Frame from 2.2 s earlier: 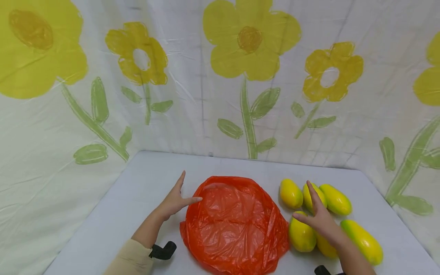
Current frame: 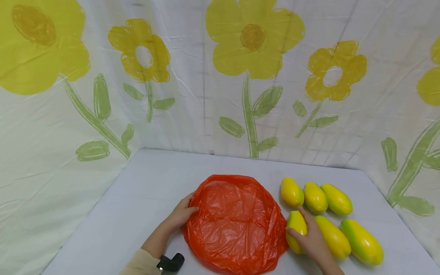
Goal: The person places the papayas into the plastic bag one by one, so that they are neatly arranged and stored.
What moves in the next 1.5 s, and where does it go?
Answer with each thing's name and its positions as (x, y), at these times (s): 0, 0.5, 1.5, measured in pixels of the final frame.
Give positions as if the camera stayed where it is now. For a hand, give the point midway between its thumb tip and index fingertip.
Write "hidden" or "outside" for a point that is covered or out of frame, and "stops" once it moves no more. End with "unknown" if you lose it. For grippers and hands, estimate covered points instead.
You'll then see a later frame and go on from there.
yellow-green papaya: (296, 231) (298, 221) (254, 189)
right hand: (290, 216) (293, 205) (251, 177)

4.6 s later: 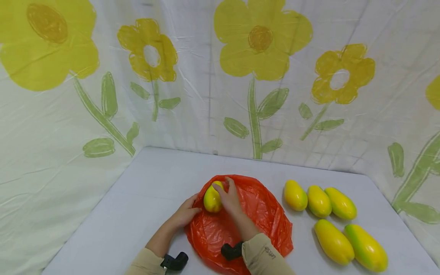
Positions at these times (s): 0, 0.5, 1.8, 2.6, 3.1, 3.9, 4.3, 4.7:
yellow-green papaya: (296, 196) (296, 196) (296, 196) (296, 196) (293, 195) (290, 194) (289, 194) (288, 191)
right hand: (217, 180) (233, 175) (286, 173) (295, 180) (287, 184) (286, 187) (285, 186) (285, 182)

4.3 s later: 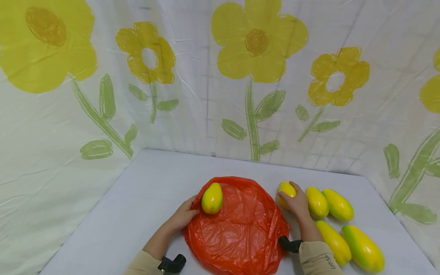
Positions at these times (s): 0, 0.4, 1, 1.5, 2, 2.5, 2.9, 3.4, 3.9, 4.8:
yellow-green papaya: (287, 195) (286, 192) (278, 184) (255, 183) (239, 188) (232, 191) (232, 193) stops
right hand: (283, 188) (283, 184) (274, 175) (251, 175) (236, 180) (227, 183) (227, 185) (227, 187) (234, 180) (267, 180)

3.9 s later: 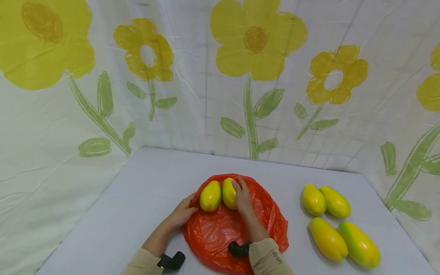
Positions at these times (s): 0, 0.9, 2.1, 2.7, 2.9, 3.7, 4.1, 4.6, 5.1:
yellow-green papaya: (329, 239) (329, 239) (329, 239) (326, 238) (326, 237) (322, 237) (322, 237) (322, 235) (316, 225)
right hand: (233, 178) (265, 178) (330, 208) (326, 222) (322, 225) (316, 226) (317, 226) (318, 224) (313, 214)

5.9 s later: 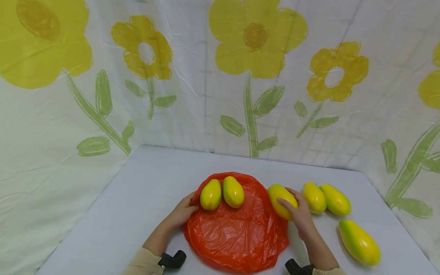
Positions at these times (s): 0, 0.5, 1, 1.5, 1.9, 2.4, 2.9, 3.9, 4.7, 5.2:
yellow-green papaya: (283, 202) (268, 186) (256, 182) (251, 184) (250, 187) (250, 189) stops
right hand: (280, 192) (266, 178) (255, 175) (250, 176) (250, 180) (248, 181) (247, 182) (258, 172) (300, 171) (314, 180)

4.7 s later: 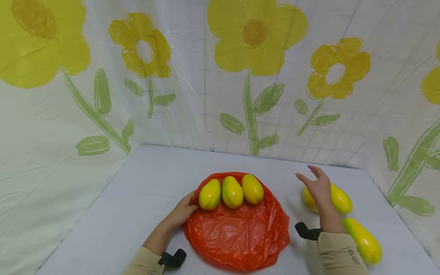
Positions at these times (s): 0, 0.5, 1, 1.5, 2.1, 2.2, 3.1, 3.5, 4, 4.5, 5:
yellow-green papaya: (310, 199) (310, 199) (313, 197) (306, 194) (306, 195) (306, 195) (307, 189) (307, 190) (304, 187) (277, 194) (255, 202)
right hand: (301, 169) (315, 178) (312, 181) (302, 184) (303, 185) (303, 185) (306, 179) (305, 179) (302, 176) (278, 182) (254, 190)

